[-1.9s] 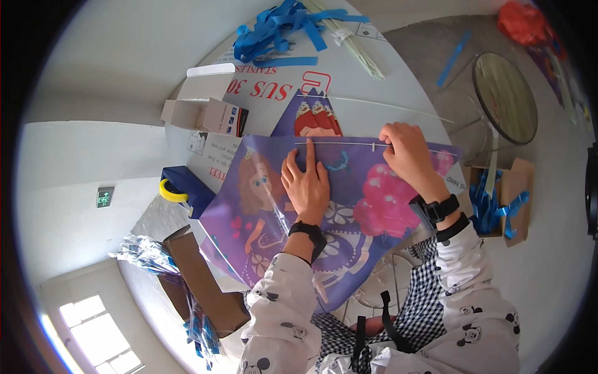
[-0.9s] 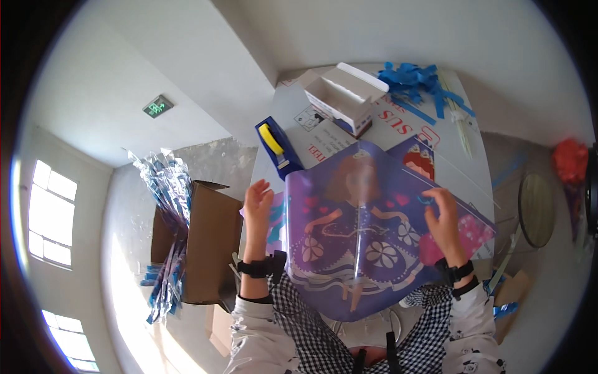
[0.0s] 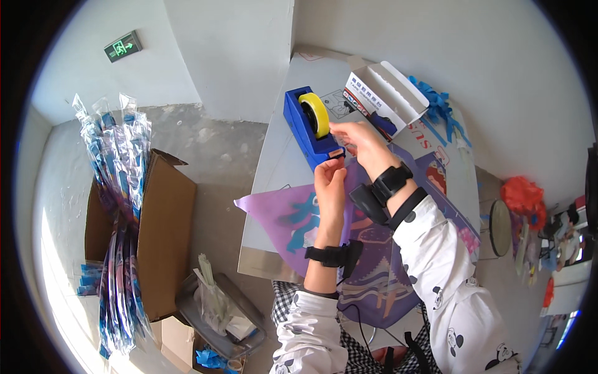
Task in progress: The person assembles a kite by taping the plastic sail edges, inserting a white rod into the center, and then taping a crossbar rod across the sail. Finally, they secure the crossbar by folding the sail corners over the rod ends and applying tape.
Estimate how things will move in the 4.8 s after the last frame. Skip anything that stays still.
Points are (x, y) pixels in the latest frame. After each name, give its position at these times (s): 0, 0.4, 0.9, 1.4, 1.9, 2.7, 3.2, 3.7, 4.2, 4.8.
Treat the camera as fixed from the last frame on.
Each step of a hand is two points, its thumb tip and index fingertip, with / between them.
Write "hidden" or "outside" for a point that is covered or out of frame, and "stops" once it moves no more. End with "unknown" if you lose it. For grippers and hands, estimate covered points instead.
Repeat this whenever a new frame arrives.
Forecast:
long clear tape strip: (332, 138) (354, 191) (362, 256) (366, 249) (445, 290) (477, 237) (461, 210) (457, 210) (453, 211) (443, 210)
left hand: (340, 167)/(337, 161) (322, 164)/(333, 160) (323, 152)/(334, 159) (327, 155)/(321, 166) (390, 214)/(393, 190) (443, 173)/(437, 168) (420, 155)/(419, 156) (418, 157)/(416, 160) (415, 162)/(410, 164) (399, 163)/(394, 167)
right hand: (328, 126)/(328, 133) (368, 215)/(363, 219) (408, 331)/(408, 336) (407, 325)/(408, 328) (459, 325)/(459, 323) (493, 272)/(493, 272) (481, 244)/(480, 244) (479, 241)/(478, 241) (478, 243)/(478, 244) (472, 244)/(474, 242)

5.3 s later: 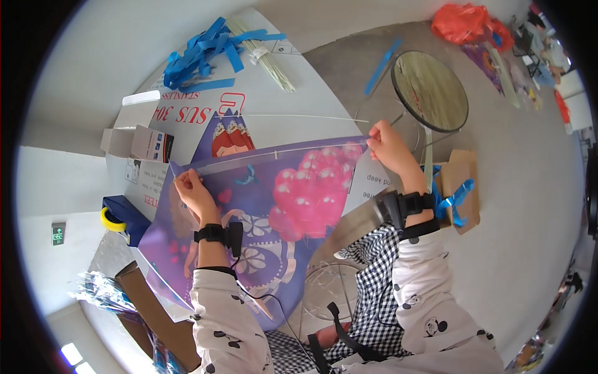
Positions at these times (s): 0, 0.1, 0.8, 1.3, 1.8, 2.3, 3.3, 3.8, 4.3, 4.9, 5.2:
purple princess kite sail: (254, 220) (255, 219) (250, 220) (249, 221) (255, 222) (255, 220) (258, 221) (257, 220) (265, 219) (242, 221) (240, 217)
thin white rod with connector: (278, 152) (277, 152) (281, 150) (279, 150) (279, 151) (280, 150) (285, 149) (293, 148) (282, 149) stops
left hand: (190, 169)/(192, 172) (191, 168)/(193, 172) (200, 163)/(198, 169) (201, 162)/(197, 169) (201, 161)/(198, 169) (203, 160)/(198, 168) (207, 160)/(203, 167) (209, 160)/(204, 167) (209, 158)/(205, 166) stops
right hand: (368, 141)/(372, 136) (369, 140)/(373, 135) (372, 139)/(379, 133) (371, 140)/(377, 132) (369, 140)/(376, 133) (370, 140)/(377, 132) (378, 137)/(386, 128) (257, 140)/(252, 139) (396, 130)/(398, 125) (242, 154)/(235, 154) (274, 109)/(274, 101)

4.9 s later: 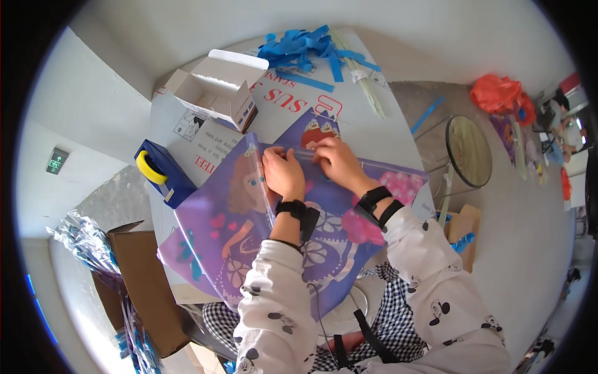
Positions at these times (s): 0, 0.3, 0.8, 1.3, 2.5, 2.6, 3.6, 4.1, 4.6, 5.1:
thin plain white rod: (378, 140) (373, 130) (349, 151) (347, 145) (352, 151) (352, 152) (355, 151) (358, 148) hidden hidden
long clear tape strip: (364, 164) (354, 160) (328, 158) (322, 156) hidden hidden hidden hidden hidden hidden
left hand: (291, 152)/(280, 153) (289, 151)/(283, 150) (282, 150)/(279, 150) (283, 150)/(281, 151) (285, 151)/(284, 152) (285, 152)/(284, 152) (284, 152)/(283, 151) (282, 151)/(280, 151) (270, 148)/(268, 148) (276, 261)/(268, 249)
right hand: (323, 154)/(317, 152) (357, 127)/(360, 120) (325, 142)/(324, 139) (324, 148)/(320, 141) (298, 149)/(301, 147) (298, 149)/(301, 148) (300, 148)/(303, 147) (313, 137)/(317, 133) (303, 153)/(311, 147) (293, 171)/(291, 152)

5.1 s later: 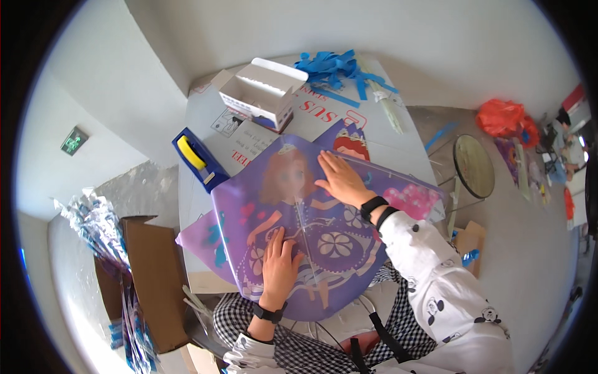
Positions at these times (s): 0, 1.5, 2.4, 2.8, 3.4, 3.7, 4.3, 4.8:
purple princess kite sail: (301, 220) (307, 220) (295, 228) (304, 219) (323, 208) (324, 209) (327, 209) (331, 210)
left hand: (300, 256)/(293, 243) (289, 236)/(283, 231) (312, 250)/(321, 233) (317, 244)/(316, 231) (392, 221)/(397, 198) (390, 219)/(397, 198) (383, 191)/(390, 169) (381, 195)/(391, 177)
right hand: (320, 174)/(319, 157) (387, 169)/(385, 165) (324, 235)/(323, 234) (351, 219)/(357, 217) (406, 177)/(407, 169) (394, 175)/(396, 163) (395, 171)/(402, 160) (421, 175)/(426, 167)

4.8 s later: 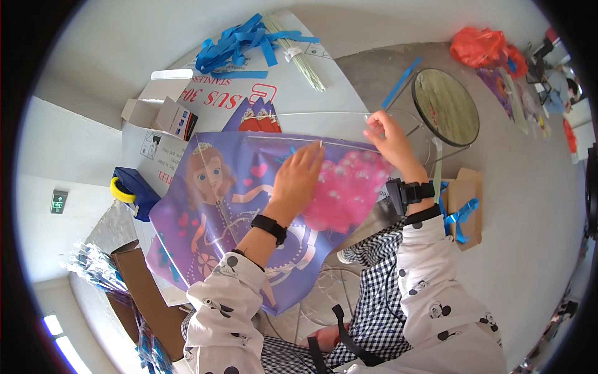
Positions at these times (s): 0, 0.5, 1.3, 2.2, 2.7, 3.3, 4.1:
purple princess kite sail: (254, 206) (251, 206) (251, 205) (252, 206) (252, 205) (233, 216) (207, 243)
thin white rod with connector: (321, 142) (321, 142) (322, 141) (322, 141) (318, 141) (293, 141) (293, 141)
left hand: (313, 173)/(321, 148) (334, 182)/(337, 156) (340, 182)/(341, 149) (344, 179)/(341, 147) (328, 193)/(324, 166) (274, 267)/(272, 248) (236, 251)/(230, 232)
right hand: (366, 134)/(371, 123) (354, 145)/(355, 144) (357, 141)/(354, 139) (345, 138)/(359, 131) (341, 137)/(351, 130) (188, 167)/(194, 165) (137, 194)/(146, 195)

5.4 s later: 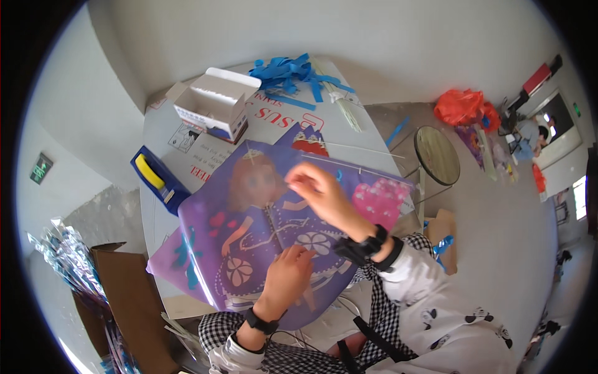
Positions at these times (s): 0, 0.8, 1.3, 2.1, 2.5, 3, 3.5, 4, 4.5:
purple princess kite sail: (276, 224) (285, 220) (283, 219) (283, 219) (287, 214) (283, 226) stops
thin white rod with connector: (362, 169) (362, 169) (362, 169) (362, 169) (362, 156) (357, 169) (354, 178) (355, 180) (350, 178)
short clear tape strip: (285, 182) (347, 155) (336, 162) (344, 158) (342, 151) (334, 163) hidden hidden hidden
left hand: (304, 265)/(307, 259) (335, 180)/(333, 165) (334, 167)/(330, 167) (347, 159)/(347, 163) (349, 179)/(342, 153) (347, 197)/(341, 172) (339, 192)/(345, 174) (317, 184)/(314, 164) (335, 197)/(338, 179)
right hand: (290, 186)/(287, 181) (357, 160)/(343, 145) (348, 155)/(335, 143) (350, 150)/(349, 155) (349, 146)/(349, 149) (358, 150)/(356, 154) (351, 173)/(350, 148) (352, 171)/(354, 150) (344, 171)/(343, 173)

